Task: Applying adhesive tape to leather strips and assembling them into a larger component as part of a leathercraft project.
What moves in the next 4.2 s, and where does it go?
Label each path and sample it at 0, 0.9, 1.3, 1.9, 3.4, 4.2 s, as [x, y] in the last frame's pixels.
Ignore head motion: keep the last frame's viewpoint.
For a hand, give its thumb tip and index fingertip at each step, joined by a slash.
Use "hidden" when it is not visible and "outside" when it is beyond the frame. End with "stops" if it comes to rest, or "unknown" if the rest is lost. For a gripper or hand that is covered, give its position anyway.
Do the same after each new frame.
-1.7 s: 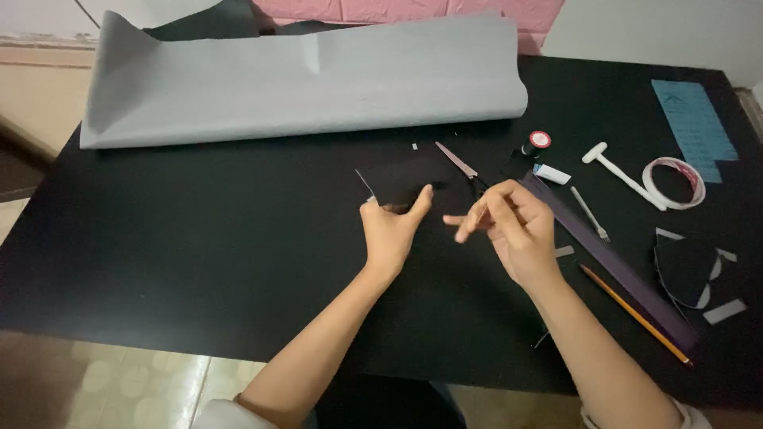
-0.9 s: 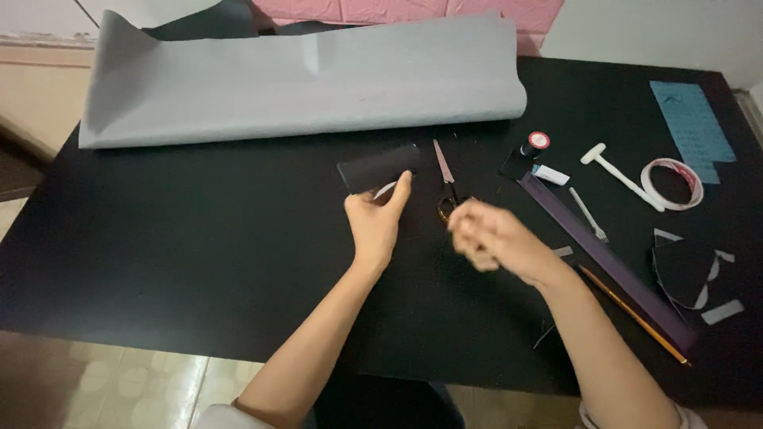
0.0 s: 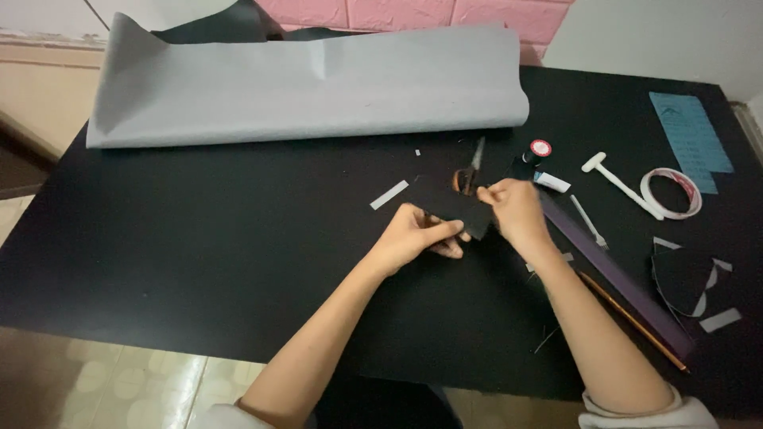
black leather piece: [448, 205] [429, 187] [398, 176] [423, 186] [429, 186] [439, 191]
scissors with amber handles: [473, 168] [491, 173] stops
left hand: [461, 226]/[464, 232] [458, 203]/[447, 190] [418, 194]/[409, 183] [456, 196]/[446, 191] [452, 191]/[447, 186] [454, 206]/[449, 204]
right hand: [478, 192]/[486, 197] [458, 219]/[454, 219] [436, 285]/[438, 294] [449, 217]/[445, 214] [490, 202]/[478, 185] [473, 212]/[471, 207]

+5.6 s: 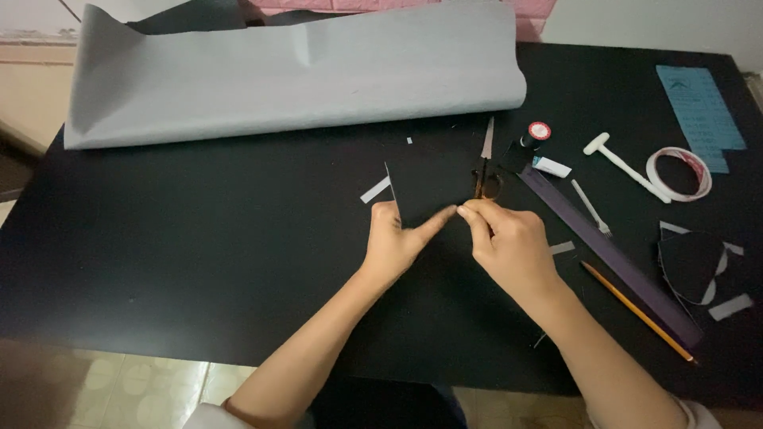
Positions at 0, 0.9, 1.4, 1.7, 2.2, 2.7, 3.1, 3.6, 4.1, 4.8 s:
black leather piece: [432, 195] [426, 194] [401, 178] [430, 191] [438, 197] [435, 190] stops
left hand: [447, 216]/[441, 215] [466, 203]/[452, 193] [439, 187]/[428, 181] [452, 209]/[450, 201] [463, 218]/[454, 189] [461, 207]/[453, 203] [459, 206]/[457, 200] [455, 211]/[455, 203] [456, 210]/[455, 201] [464, 225]/[456, 199]
right hand: [464, 208]/[461, 211] [463, 206]/[459, 206] [516, 164]/[504, 163] [455, 210]/[448, 194] [468, 209]/[464, 199] [461, 206]/[460, 198] [464, 205]/[460, 194] [464, 207]/[464, 198] [465, 199]/[460, 196] [471, 196]/[466, 192]

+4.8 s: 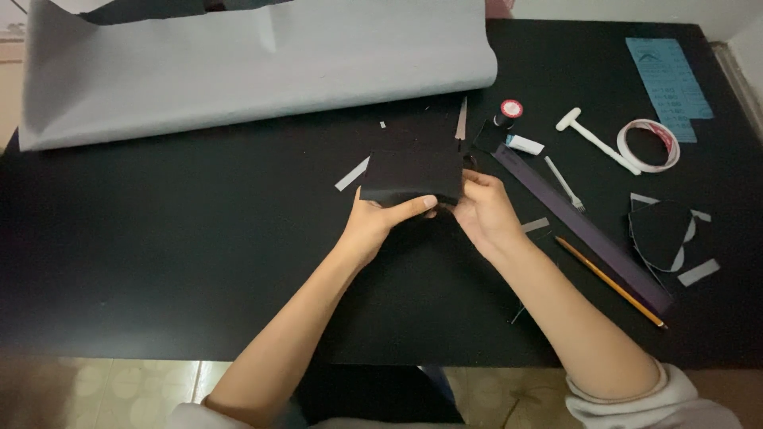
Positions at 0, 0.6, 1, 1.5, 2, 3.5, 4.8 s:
black leather piece: [411, 173] [409, 170] [418, 182] [409, 175] [392, 169] [387, 170] [400, 167]
left hand: [436, 206]/[428, 180] [436, 193]/[429, 178] [441, 211]/[427, 193] [427, 195]/[421, 181] [406, 181]/[398, 176] [410, 173]/[400, 170] [421, 180]/[416, 173]
right hand: [444, 177]/[438, 173] [436, 175]/[429, 176] [470, 170]/[467, 162] [517, 130]/[506, 129] [602, 107]/[604, 103] [451, 174]/[442, 188] [454, 176]/[451, 176]

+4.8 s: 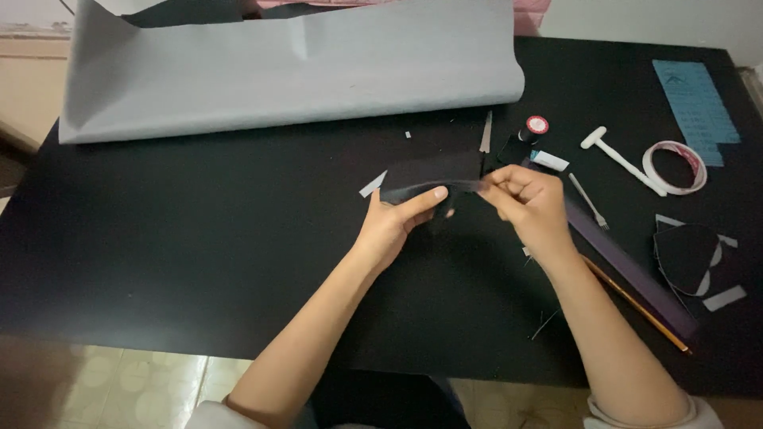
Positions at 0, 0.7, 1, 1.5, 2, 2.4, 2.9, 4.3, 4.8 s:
black leather piece: [432, 178] [410, 169] [403, 170] [396, 160] [402, 165] [414, 169] [427, 177] [440, 185] [444, 181]
left hand: [452, 191]/[446, 184] [434, 176]/[430, 184] [417, 176]/[390, 203] [408, 176]/[410, 163] [414, 175]/[418, 167] [442, 182]/[432, 180] [450, 193]/[440, 185] [451, 199]/[446, 197] [459, 203]/[454, 204]
right hand: [481, 189]/[479, 188] [535, 155]/[533, 159] [558, 148]/[557, 152] [558, 150]/[558, 155] [580, 128]/[570, 130] [508, 171]/[502, 161] [484, 187]/[488, 184] [473, 195]/[474, 200] [492, 190]/[484, 203]

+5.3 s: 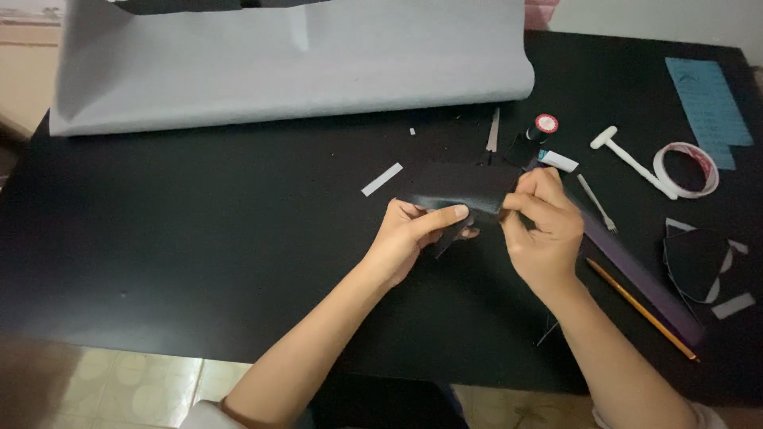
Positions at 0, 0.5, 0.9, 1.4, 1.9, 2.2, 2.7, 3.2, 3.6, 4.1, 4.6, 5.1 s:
black leather piece: [458, 189] [452, 194] [452, 190] [447, 196] [451, 198] [451, 197] [450, 193] [452, 194] [434, 178] [438, 193] [432, 188] [391, 166]
left hand: [467, 213]/[468, 210] [468, 207]/[470, 204] [469, 209]/[469, 206] [465, 204]/[466, 198] [465, 210]/[464, 208] [466, 210]/[465, 203] [473, 218]/[465, 198] [475, 215]/[460, 215] [464, 191]/[450, 199] [452, 209]/[442, 222] [452, 205]/[443, 215] [418, 181]/[412, 202]
right hand: [503, 193]/[495, 215] [493, 193]/[488, 208] [496, 196]/[490, 213] [478, 205]/[483, 213] [479, 206]/[484, 213] [478, 204]/[481, 206] [468, 202]/[465, 184] [478, 202]/[475, 191] [494, 180]/[492, 175] [463, 199]/[464, 204] [470, 202]/[466, 208] [497, 184]/[487, 192]

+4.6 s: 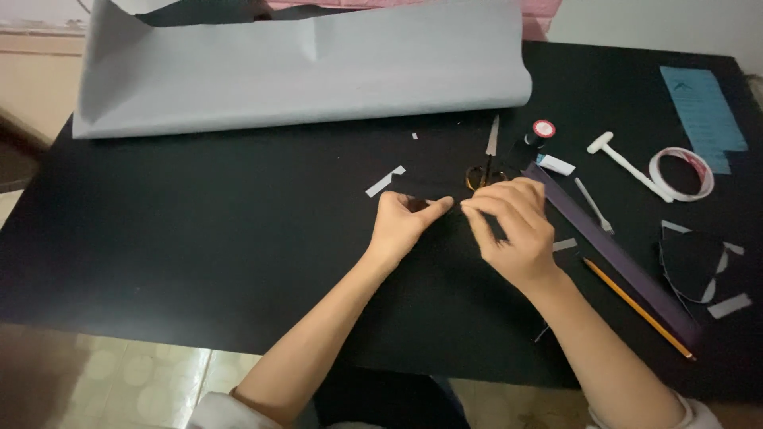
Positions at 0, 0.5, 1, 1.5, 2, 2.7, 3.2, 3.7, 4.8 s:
black leather piece: [432, 188] [392, 166] [376, 162] [428, 187] [399, 168] [413, 182] [404, 165] [420, 178] [440, 185]
left hand: [450, 204]/[442, 214] [418, 181]/[411, 201] [403, 175]/[400, 185] [458, 188]/[444, 205] [423, 182]/[419, 193] [447, 186]/[432, 196] [427, 179]/[415, 214] [445, 181]/[441, 182] [456, 207]/[452, 195]
right hand: [466, 200]/[462, 205] [491, 183]/[482, 190] [462, 219]/[450, 232] [458, 207]/[456, 204] [444, 280]/[443, 288] [470, 198]/[465, 198] [458, 225]/[455, 242] [526, 184]/[499, 176] [481, 200]/[478, 192]

